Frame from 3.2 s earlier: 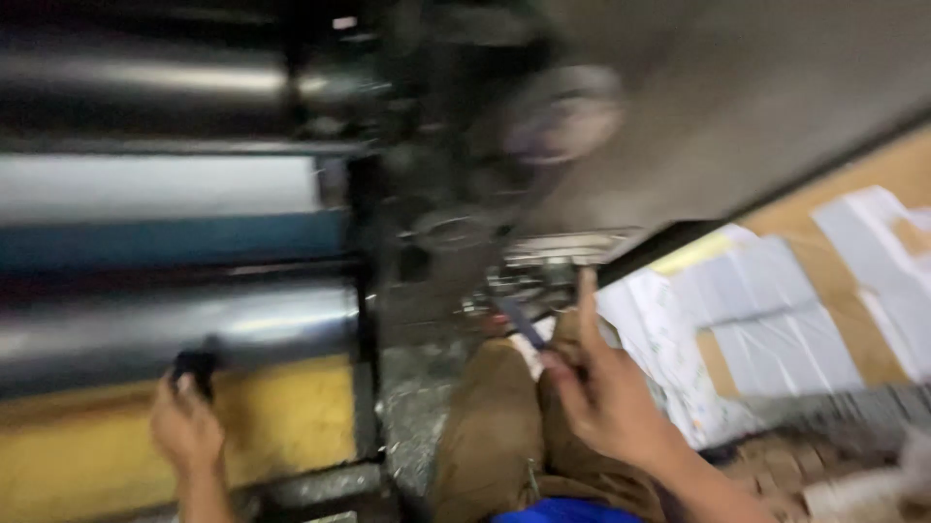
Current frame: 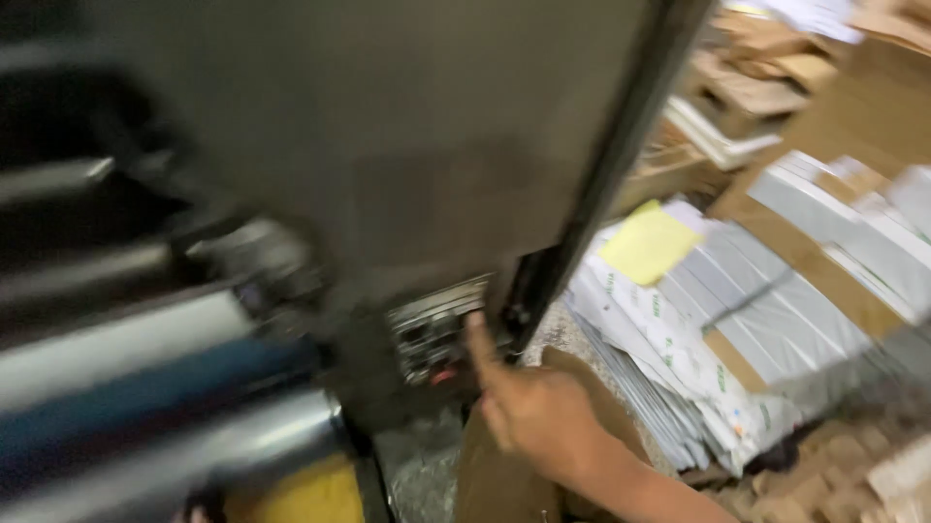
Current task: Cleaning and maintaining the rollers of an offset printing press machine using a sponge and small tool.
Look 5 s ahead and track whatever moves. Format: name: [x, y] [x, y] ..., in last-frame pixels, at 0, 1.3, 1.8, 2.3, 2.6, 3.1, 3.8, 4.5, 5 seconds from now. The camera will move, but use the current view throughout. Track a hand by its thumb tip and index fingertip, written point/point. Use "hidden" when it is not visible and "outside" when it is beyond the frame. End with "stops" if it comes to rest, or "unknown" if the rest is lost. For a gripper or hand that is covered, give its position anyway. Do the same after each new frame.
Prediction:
black sponge: hidden [202, 455] [200, 455] [201, 456] [167, 507] outside outside outside outside
small metal scraper blade: hidden [463, 335] [476, 328] [440, 433] [364, 400] [369, 365] [379, 352] [350, 360] [354, 361]
right hand: [490, 398]/[482, 316] [486, 349]/[473, 271] [498, 344]/[500, 263] [451, 434]/[432, 412] [376, 416]/[368, 388] [372, 387]/[373, 359] [385, 372]/[387, 355] [348, 384]/[356, 351] [350, 380]/[354, 353]

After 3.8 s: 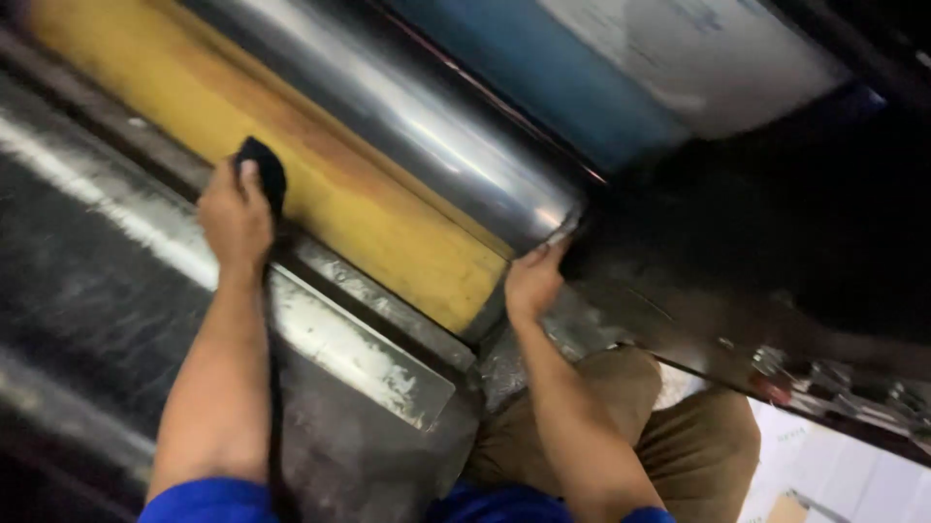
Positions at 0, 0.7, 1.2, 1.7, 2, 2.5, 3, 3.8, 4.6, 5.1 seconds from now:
small metal scraper blade: [559, 235] [560, 230] [558, 232] [556, 228] [552, 227] [562, 232] [559, 227] [555, 236] [547, 252] [544, 251]
right hand: [543, 254]/[560, 245] [536, 243]/[571, 228] [539, 241]/[564, 225] [536, 241]/[563, 224] [537, 237]/[565, 222] [538, 243]/[563, 228] [535, 243]/[582, 224] [532, 246]/[578, 228] [528, 263]/[563, 252] [519, 266]/[565, 249]

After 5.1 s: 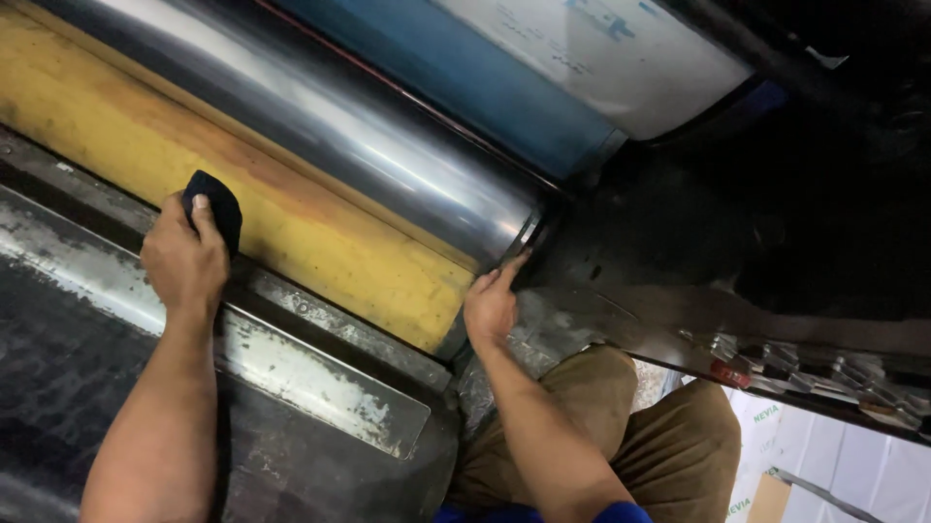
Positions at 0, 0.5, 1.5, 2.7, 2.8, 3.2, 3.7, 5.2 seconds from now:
small metal scraper blade: [511, 253] [513, 241] [519, 230] [519, 238] [522, 238] [524, 238] [519, 231] [515, 241]
right hand: [488, 271]/[531, 249] [494, 259]/[533, 242] [493, 257]/[533, 230] [497, 254]/[528, 228] [495, 253]/[535, 223] [500, 255]/[536, 226] [503, 246]/[539, 215] [489, 245]/[527, 234]

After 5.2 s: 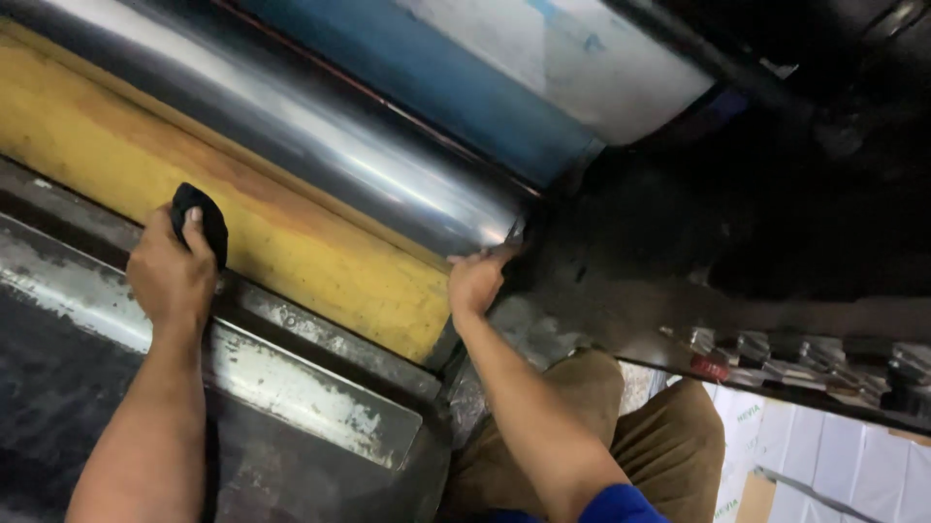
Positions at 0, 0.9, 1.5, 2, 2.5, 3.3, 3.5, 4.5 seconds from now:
small metal scraper blade: [503, 245] [506, 249] [503, 229] [504, 249] [504, 266] [505, 253] [497, 267] [492, 281]
right hand: [478, 250]/[515, 238] [475, 238]/[510, 235] [477, 246]/[486, 249] [484, 247]/[522, 233] [489, 278]/[524, 256] [480, 273]/[519, 248] [479, 279]/[517, 253] [481, 298]/[508, 264]

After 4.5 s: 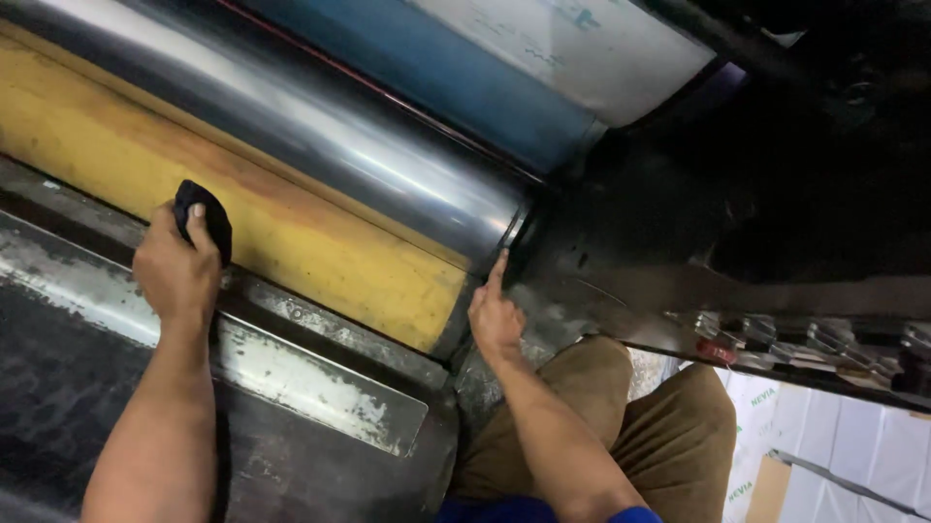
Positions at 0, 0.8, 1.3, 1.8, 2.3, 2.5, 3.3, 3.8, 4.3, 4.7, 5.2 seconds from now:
black sponge: [205, 219] [205, 248] [202, 224] [201, 222] [201, 219] [197, 225] [204, 221] [210, 221] [208, 218] [209, 227] [211, 232]
small metal scraper blade: [492, 270] [491, 277] [504, 251] [495, 250] [501, 239] [504, 234] [490, 261] [485, 259] [489, 282] [486, 279] [473, 277]
right hand: [482, 288]/[508, 253] [475, 289]/[506, 254] [484, 270]/[522, 246] [471, 265]/[515, 243] [480, 257]/[521, 233] [483, 249]/[523, 225] [474, 275]/[506, 253] [465, 272]/[497, 253] [480, 289]/[490, 276] [484, 282]/[489, 282] [476, 270]/[472, 279]

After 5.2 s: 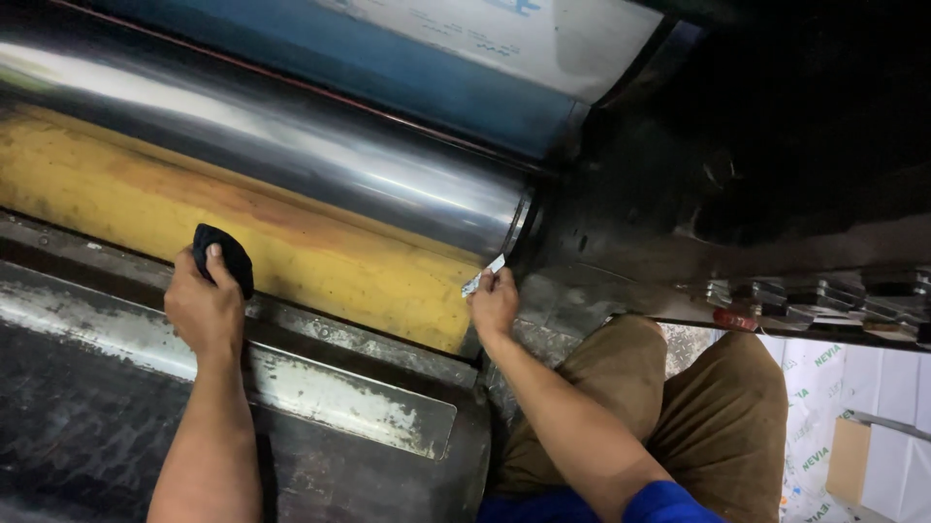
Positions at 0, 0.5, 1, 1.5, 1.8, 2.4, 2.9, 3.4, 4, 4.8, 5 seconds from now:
small metal scraper blade: [483, 275] [489, 267] [487, 270] [487, 268] [494, 265] [499, 237] [510, 229] stops
right hand: [486, 267]/[482, 277] [492, 264]/[486, 270] [489, 269]/[485, 276] [488, 262]/[484, 268] [494, 251]/[488, 255] [497, 243]/[491, 248] [500, 240]/[499, 242] [498, 246]/[498, 249] [501, 240]/[499, 243] stops

